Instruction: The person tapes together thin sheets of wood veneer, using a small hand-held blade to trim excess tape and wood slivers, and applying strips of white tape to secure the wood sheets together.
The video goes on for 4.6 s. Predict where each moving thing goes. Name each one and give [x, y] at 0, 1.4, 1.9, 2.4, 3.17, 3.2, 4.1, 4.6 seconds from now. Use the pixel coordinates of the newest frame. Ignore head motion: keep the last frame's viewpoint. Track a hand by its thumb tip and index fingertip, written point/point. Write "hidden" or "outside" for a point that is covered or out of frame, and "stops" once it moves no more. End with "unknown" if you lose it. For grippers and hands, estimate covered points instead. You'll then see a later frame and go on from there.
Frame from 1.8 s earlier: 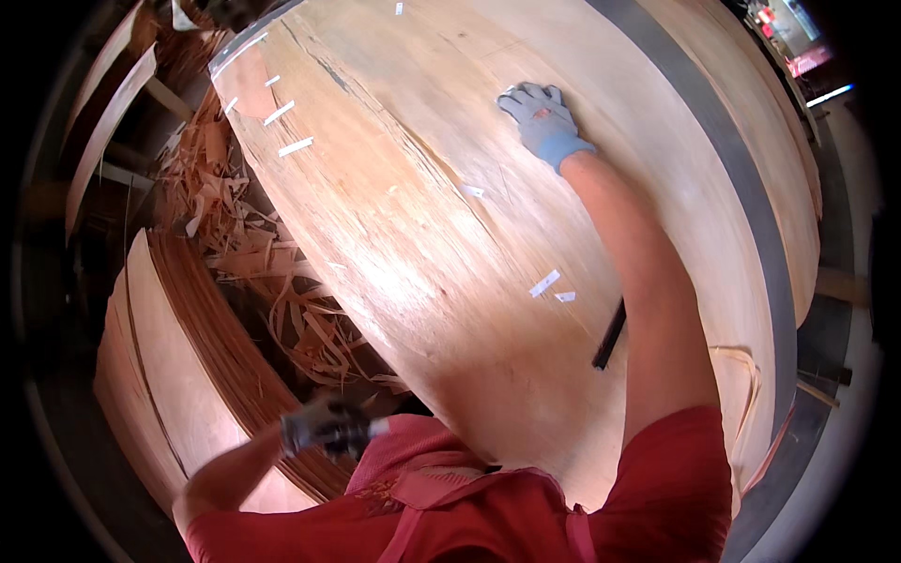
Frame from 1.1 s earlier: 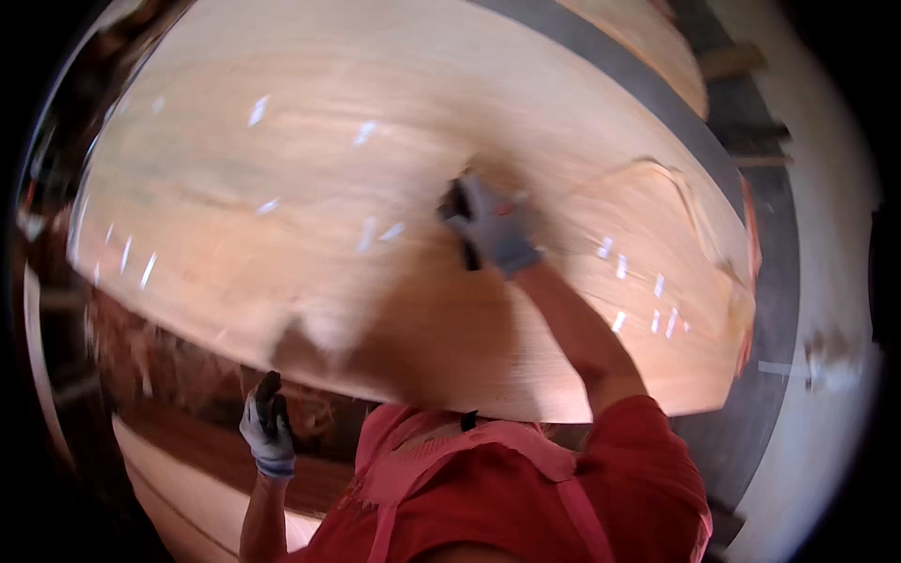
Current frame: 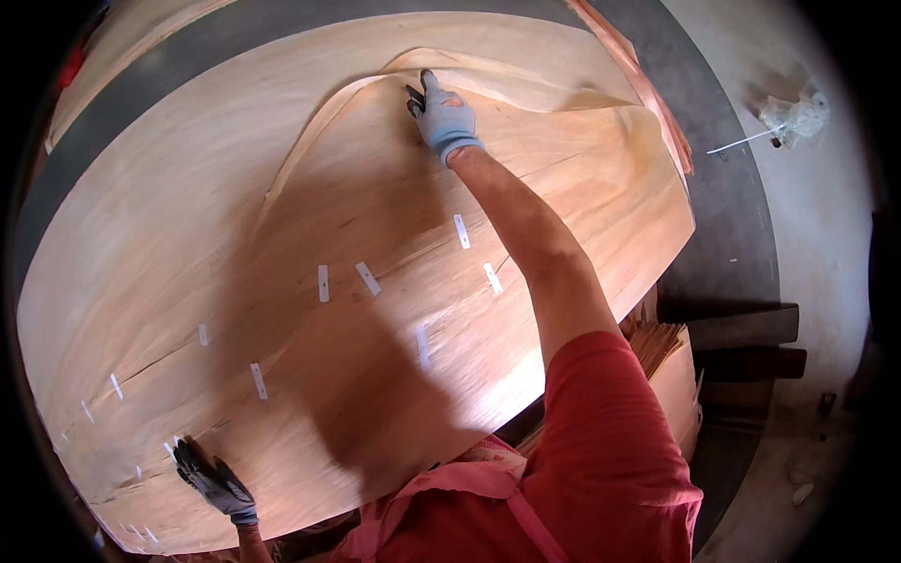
small black hand-held blade: [417, 99] outside hidden [119, 490] hidden hidden hidden [138, 518]
long pale curled veneer strip: [450, 70] [327, 3] [54, 327] [138, 431] [122, 383] [118, 379] [112, 458] [171, 475]
left hand: [214, 458]/[185, 440] [226, 456]/[187, 441] [328, 553]/[308, 541] outside [179, 553]/[175, 533] [176, 552]/[173, 531] outside unknown
right hand: [411, 102]/[424, 75] outside unknown

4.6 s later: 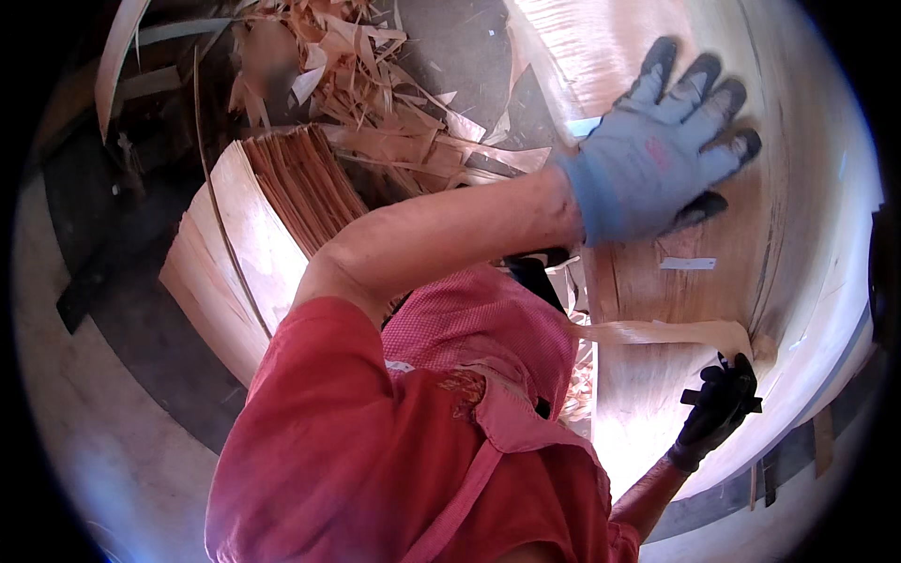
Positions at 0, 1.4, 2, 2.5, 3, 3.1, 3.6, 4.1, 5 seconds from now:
small black hand-held blade: [721, 401] [714, 448] hidden hidden hidden hidden hidden hidden outside
long pale curled veneer strip: [690, 335] [682, 387] [706, 496] hidden hidden hidden hidden hidden outside
left hand: [706, 198]/[739, 145] [679, 100]/[742, 88] [677, 103]/[743, 82] outside unknown
right hand: [744, 379]/[738, 351] [710, 442]/[733, 442] [715, 548]/[734, 538] unknown

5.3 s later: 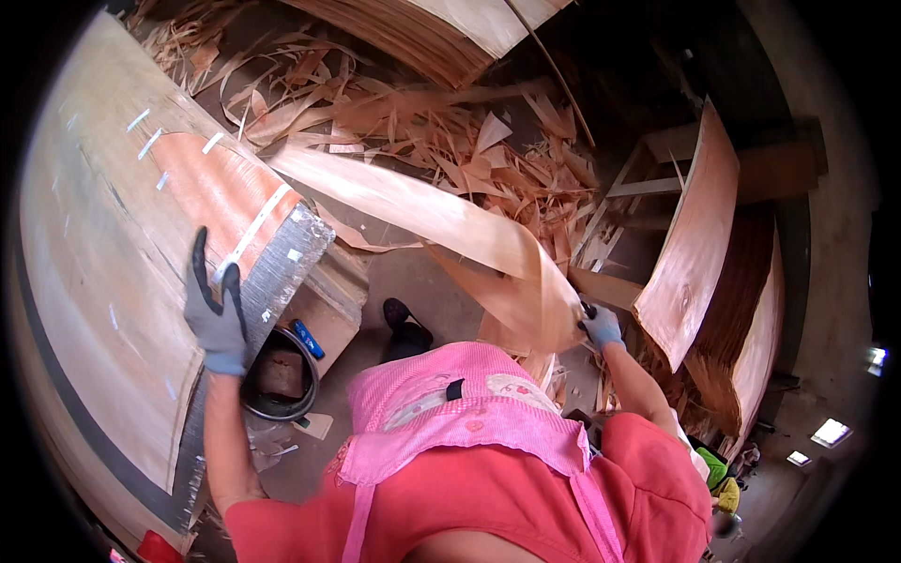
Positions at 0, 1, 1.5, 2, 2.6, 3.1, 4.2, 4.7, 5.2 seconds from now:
small black hand-held blade: hidden hidden [537, 232] [491, 156] [428, 124] [431, 119] [452, 127] [479, 23] [177, 313]
reddish veneer strip with a knot: hidden hidden [376, 108] [376, 108] [376, 108] [376, 108] [396, 113] [409, 92] [101, 226]
large taped veneer sheet: [120, 232] [120, 232] [120, 232] [156, 169] [180, 176] [159, 228] [187, 180] [88, 375] [88, 375]
left hand: [232, 269]/[205, 234] [283, 242]/[250, 207] [223, 165]/[187, 157] [219, 188]/[183, 172] [217, 183]/[171, 189] [195, 242]/[151, 263] [225, 174]/[187, 159] [177, 379]/[148, 385] [177, 372]/[151, 379]
right hand: [580, 320]/[584, 310] [604, 317]/[609, 316] [538, 234]/[536, 229] [490, 157]/[482, 153] [422, 117]/[425, 115] [425, 115]/[429, 111] [453, 129]/[441, 118] [456, 21]/[449, 12] [178, 313]/[164, 314]

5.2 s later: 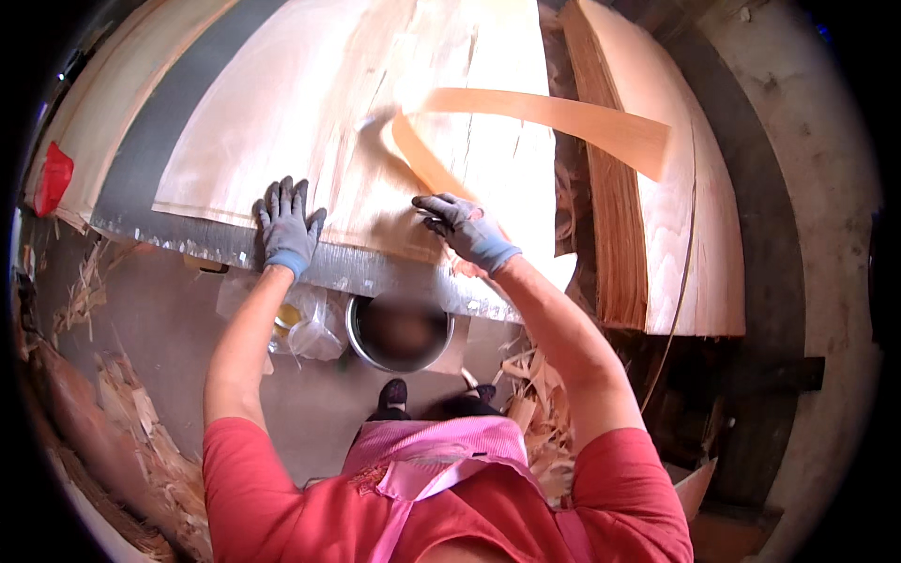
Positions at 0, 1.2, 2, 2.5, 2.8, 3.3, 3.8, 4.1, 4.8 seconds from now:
small black hand-held blade: [434, 217] hidden [543, 317] [527, 327] [564, 305] [518, 272] [513, 277] [510, 284] [512, 289]
reddish veneer strip with a knot: [472, 110] [571, 130] [493, 201] [498, 206] [526, 208] [486, 192] [485, 200] [482, 180] [490, 167]
left hand: [320, 210]/[301, 176] [315, 222]/[298, 183] [407, 171]/[408, 158] [494, 138]/[483, 143] [529, 106]/[521, 111] [467, 103]/[458, 109] [469, 109]/[464, 112] [466, 112]/[456, 115] [469, 118]/[471, 95]
right hand: [435, 218]/[426, 201] [574, 174]/[577, 150] [529, 309]/[553, 300] [517, 325]/[529, 316] [544, 295]/[547, 299] [502, 271]/[503, 269] [502, 279]/[506, 276] [500, 286]/[506, 281] [498, 287]/[505, 288]

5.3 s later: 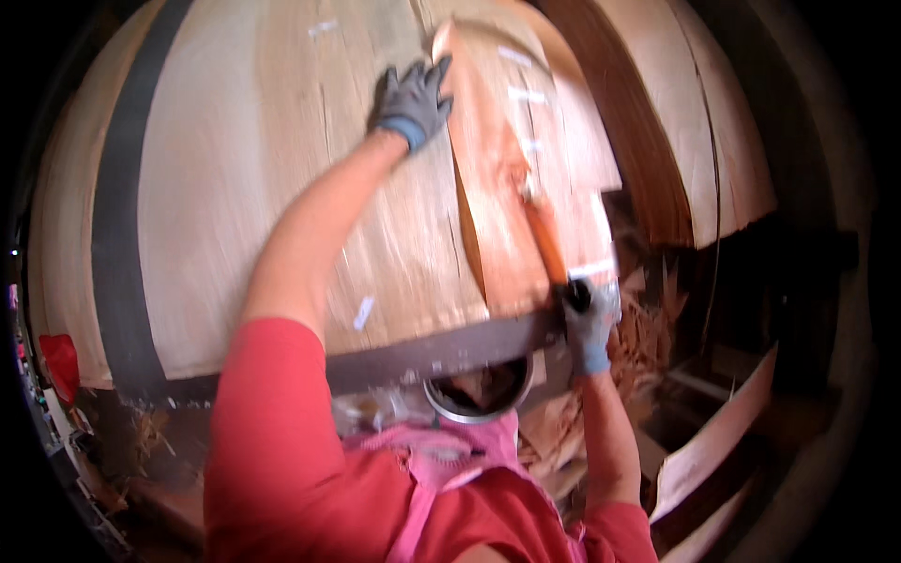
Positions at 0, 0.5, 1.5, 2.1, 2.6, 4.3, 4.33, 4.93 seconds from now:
small black hand-held blade: [576, 293] [548, 227] [476, 246] [474, 251] [479, 255] [486, 10] [480, 4] outside
reddish veneer strip with a knot: [500, 155] [501, 168] [489, 142] [490, 139] [493, 146] stops
left hand: [450, 97]/[449, 56] [451, 93]/[441, 48] [445, 59]/[446, 32] [432, 35]/[438, 12] [431, 40]/[433, 10] [441, 33]/[422, 8] stops
right hand: [563, 292]/[572, 283] [538, 235]/[544, 210] [489, 248]/[481, 219] [488, 251]/[479, 219] [490, 255]/[480, 221] outside/[466, 3] outside outside

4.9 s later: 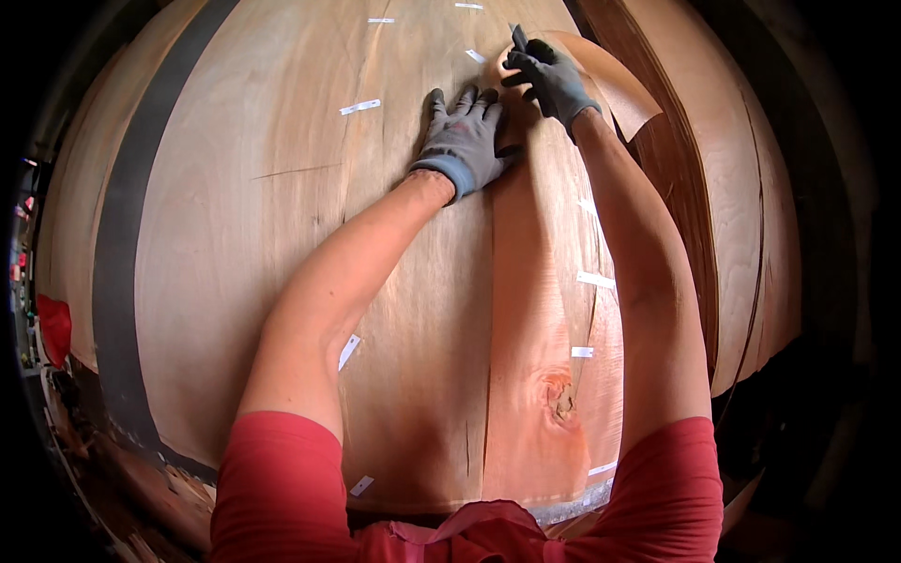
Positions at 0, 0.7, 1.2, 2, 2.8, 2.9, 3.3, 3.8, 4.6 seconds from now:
small black hand-held blade: [522, 48] [521, 63] [508, 68] [527, 106] [543, 183] [545, 206] [550, 248] [546, 284] [534, 500]
left hand: [516, 148]/[497, 99] [520, 148]/[501, 97] [517, 148]/[498, 96] [513, 135]/[502, 98] [519, 138]/[520, 106] [520, 139]/[520, 106] [533, 142]/[538, 90] [524, 364]/[530, 308] [532, 358]/[549, 313]
right hand: [511, 53]/[512, 50] [534, 76]/[520, 58] [525, 75]/[502, 58] [545, 117]/[527, 102] [559, 208]/[548, 175] [560, 237]/[552, 200] [560, 269]/[556, 228] [553, 319]/[557, 271] [543, 515]/[544, 487]

